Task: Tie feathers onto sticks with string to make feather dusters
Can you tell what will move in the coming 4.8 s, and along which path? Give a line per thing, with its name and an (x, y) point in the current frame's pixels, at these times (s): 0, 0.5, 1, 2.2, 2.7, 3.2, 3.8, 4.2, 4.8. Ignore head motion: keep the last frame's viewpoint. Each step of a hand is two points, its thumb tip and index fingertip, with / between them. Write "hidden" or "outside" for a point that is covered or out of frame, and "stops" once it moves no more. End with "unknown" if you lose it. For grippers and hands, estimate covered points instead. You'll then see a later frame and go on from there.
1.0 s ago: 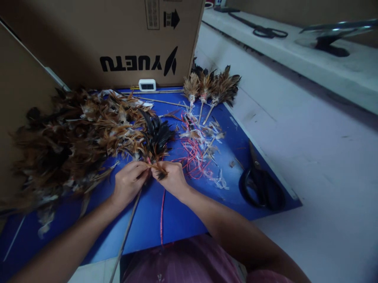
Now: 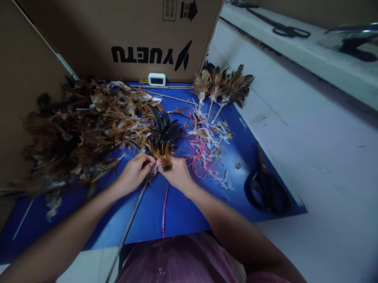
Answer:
small tuft of brown feathers: (166, 162) (166, 161) (167, 160) (167, 160) (168, 163) (169, 163) (168, 159) (169, 156) (176, 156)
pink string: (167, 191) (165, 191) (166, 191) (167, 191) (169, 191) (169, 191) (167, 191) (169, 188) (175, 185)
left hand: (152, 163)/(155, 164) (151, 163)/(154, 163) (152, 163)/(152, 164) (153, 164)/(153, 165) (151, 165)/(152, 166) (151, 165)/(151, 167) (152, 167)/(153, 168) (152, 166)/(153, 167) (146, 160)/(147, 159)
right hand: (159, 162)/(157, 165) (159, 163)/(157, 164) (159, 162)/(157, 163) (158, 163)/(156, 163) (163, 164)/(160, 166) (163, 165)/(163, 169) (161, 162)/(160, 162) (162, 161)/(161, 160) (167, 158)/(165, 156)

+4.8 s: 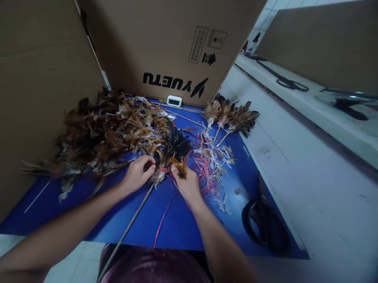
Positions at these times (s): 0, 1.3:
long stick with black and brown feathers: (164, 167) (132, 148)
small tuft of brown feathers: (181, 168) (177, 182)
pink string: (175, 195) (178, 211)
left hand: (154, 166)/(155, 165) (138, 152)/(135, 161)
right hand: (173, 167)/(171, 166) (172, 185)/(166, 189)

